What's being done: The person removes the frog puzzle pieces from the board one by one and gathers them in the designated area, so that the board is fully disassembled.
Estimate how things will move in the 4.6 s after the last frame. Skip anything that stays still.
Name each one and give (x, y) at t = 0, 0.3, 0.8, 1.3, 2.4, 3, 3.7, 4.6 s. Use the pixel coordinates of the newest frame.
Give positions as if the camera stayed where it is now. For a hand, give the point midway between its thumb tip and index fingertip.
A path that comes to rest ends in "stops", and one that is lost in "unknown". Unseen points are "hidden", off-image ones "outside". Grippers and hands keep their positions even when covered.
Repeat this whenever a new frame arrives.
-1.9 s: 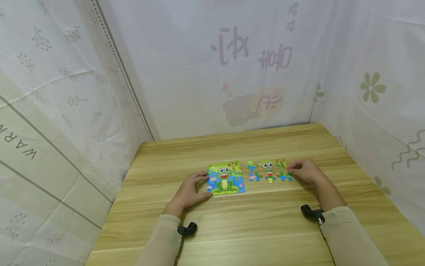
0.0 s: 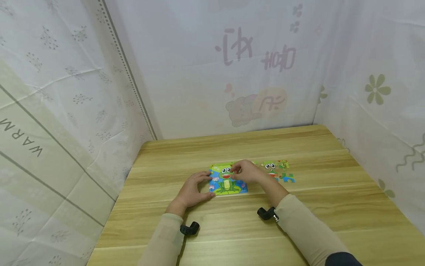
blue corner puzzle piece with lotus and lily pad: (216, 191) (216, 191) (216, 191) (215, 190) (217, 186) (217, 184) (220, 185) (234, 184)
right hand: (227, 177) (222, 181) (219, 184) (217, 188) (217, 187) (218, 185) (219, 184) (235, 182)

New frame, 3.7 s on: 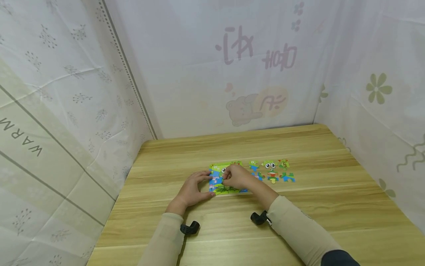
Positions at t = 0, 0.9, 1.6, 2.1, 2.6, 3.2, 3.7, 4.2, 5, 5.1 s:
blue corner puzzle piece with lotus and lily pad: (220, 185) (234, 183) (246, 181) (256, 184) (260, 188) (260, 190) stops
right hand: (219, 184) (236, 181) (246, 181) (256, 184) (260, 187) (260, 189) (261, 190) (259, 188) (241, 185) (238, 185)

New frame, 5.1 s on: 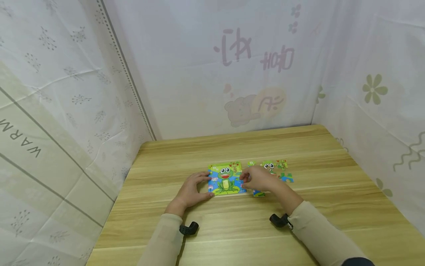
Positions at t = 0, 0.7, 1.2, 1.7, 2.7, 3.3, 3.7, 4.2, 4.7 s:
green frog belly puzzle piece: (226, 187) (226, 187) (226, 187) (226, 187) (226, 186) (227, 185) (228, 185) (238, 183) (247, 181)
right hand: (237, 186) (227, 188) (227, 189) (227, 188) (228, 187) (228, 186) (231, 186) (240, 184) (248, 183)

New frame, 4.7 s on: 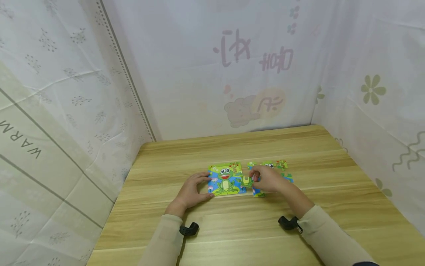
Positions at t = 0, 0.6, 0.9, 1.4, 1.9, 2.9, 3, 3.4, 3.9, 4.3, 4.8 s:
green frog belly puzzle piece: (247, 182) (259, 183) (266, 186) (273, 189) stops
right hand: (248, 183) (262, 184) (269, 186) (276, 190) (279, 191) (278, 191) (278, 191) (279, 190) (269, 184) (253, 181) (238, 186)

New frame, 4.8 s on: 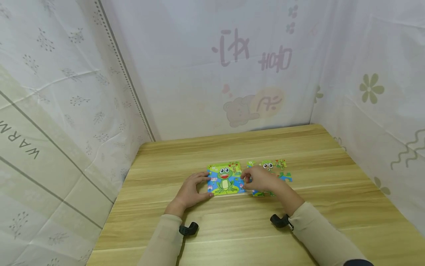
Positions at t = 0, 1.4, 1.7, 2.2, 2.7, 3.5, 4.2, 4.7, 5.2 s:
blue corner puzzle piece with green edge: (239, 188) (237, 186) (237, 186) (237, 184) (238, 182) (241, 183) (254, 181) (265, 182) (280, 183)
right hand: (238, 185) (228, 190) (229, 190) (229, 188) (233, 184) (238, 179) (253, 177) (265, 178) (280, 178)

